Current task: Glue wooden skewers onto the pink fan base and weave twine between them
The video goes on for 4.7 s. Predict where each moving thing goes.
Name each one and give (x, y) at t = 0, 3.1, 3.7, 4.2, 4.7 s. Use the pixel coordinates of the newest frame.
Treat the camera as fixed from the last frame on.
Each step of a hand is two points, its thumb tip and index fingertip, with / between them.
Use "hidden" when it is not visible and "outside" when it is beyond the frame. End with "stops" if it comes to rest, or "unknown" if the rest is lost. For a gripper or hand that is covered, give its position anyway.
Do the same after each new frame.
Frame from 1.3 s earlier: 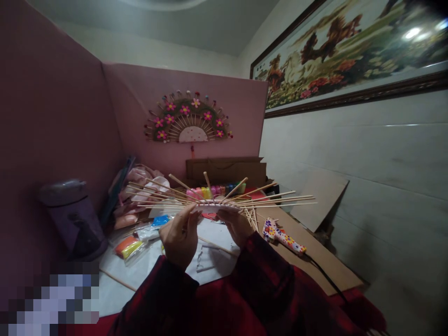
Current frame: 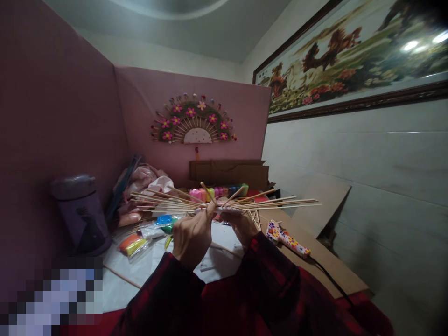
pink fan base with wooden skewers: (220, 210) hidden hidden (215, 199) (226, 190)

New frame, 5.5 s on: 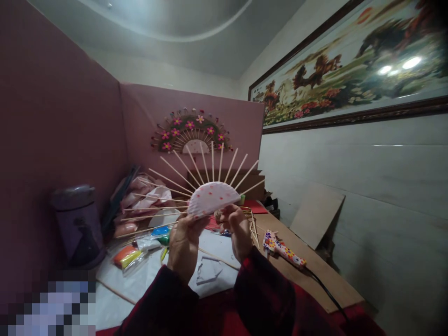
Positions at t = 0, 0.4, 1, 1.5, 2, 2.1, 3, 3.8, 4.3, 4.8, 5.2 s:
pink fan base with wooden skewers: (213, 199) (217, 211) (206, 213) (216, 210) (219, 216) (217, 216) (210, 211) (215, 206) (212, 208) (210, 206) (227, 197)
left hand: (196, 214)/(199, 210) (209, 216)/(208, 212) (195, 215)/(195, 202) (205, 214)/(206, 211) (207, 215)/(211, 226) (206, 218)/(210, 227) (194, 216)/(195, 225) (206, 213)/(203, 210) (196, 209)/(198, 214) (209, 218)/(208, 230) (239, 281)/(231, 288)
right hand: (231, 213)/(225, 211) (229, 210)/(226, 214) (224, 225)/(226, 240) (224, 212)/(222, 229) (228, 208)/(226, 221) (224, 210)/(222, 225) (228, 219)/(232, 224) (226, 214)/(233, 211) (227, 215)/(232, 212) (224, 218)/(232, 212) (236, 208)/(245, 205)

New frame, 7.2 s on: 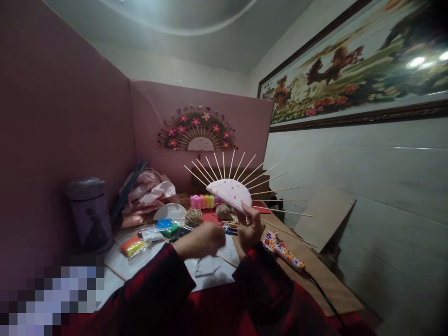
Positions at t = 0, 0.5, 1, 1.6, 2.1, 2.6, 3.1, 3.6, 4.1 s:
pink fan base with wooden skewers: (230, 194) (222, 199) (224, 198) (225, 200) (255, 192) (225, 203) (209, 216) (219, 223) (219, 223)
left hand: (218, 250)/(221, 252) (188, 181)/(186, 184) (195, 182)/(196, 187) (170, 170)/(164, 167) (157, 173)/(151, 168) (171, 186)/(167, 185) (181, 207)/(181, 206) (187, 207)/(195, 203) (215, 229)/(221, 214)
right hand: (237, 211)/(240, 207) (230, 216)/(234, 211) (231, 215)/(235, 212) (235, 212)/(240, 209) (264, 199)/(271, 202) (237, 205)/(243, 205) (217, 218)/(223, 215) (213, 203)/(205, 206) (217, 203)/(195, 204)

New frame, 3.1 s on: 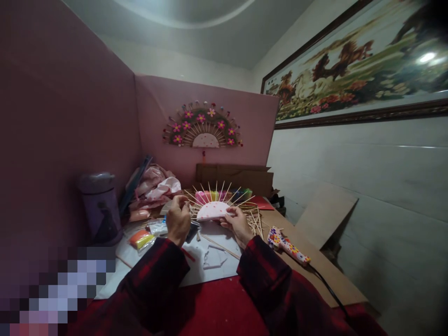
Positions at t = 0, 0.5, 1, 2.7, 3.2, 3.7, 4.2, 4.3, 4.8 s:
pink fan base with wooden skewers: (214, 211) (224, 218) stops
left hand: (189, 201)/(188, 201) (195, 201)/(203, 198) (224, 222)/(228, 208) unknown
right hand: (223, 212)/(229, 210) (220, 198)/(212, 201) (224, 198)/(203, 199) unknown

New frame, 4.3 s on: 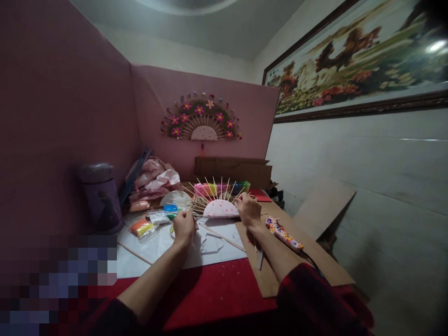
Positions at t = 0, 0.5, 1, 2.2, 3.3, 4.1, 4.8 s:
pink fan base with wooden skewers: (221, 209) (219, 208) (217, 200) (220, 196) (220, 195) (224, 192) (220, 197)
right hand: (237, 198)/(239, 201) (232, 205)/(233, 207) (237, 196)/(235, 198) (235, 195)/(231, 204) (233, 195)/(231, 202) (236, 193)/(235, 200) (231, 196)/(229, 201)

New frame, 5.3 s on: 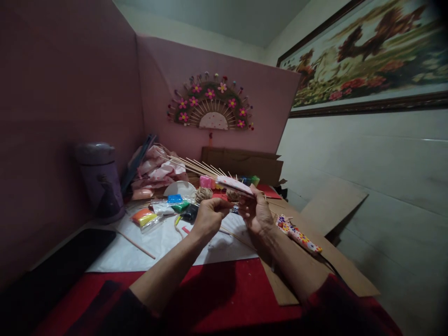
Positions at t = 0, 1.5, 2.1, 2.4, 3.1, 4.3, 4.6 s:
left hand: (232, 211)/(234, 207) (217, 189)/(220, 197) (216, 192)/(219, 194) (197, 185)/(196, 182) (198, 181)/(200, 186) (201, 180)/(199, 184) (202, 183)/(200, 187)
right hand: (252, 183)/(246, 192) (249, 186)/(244, 190) (249, 187)/(246, 192) (250, 186)/(247, 193) (248, 188)/(244, 193) (242, 195)/(244, 208) (244, 193)/(242, 201)

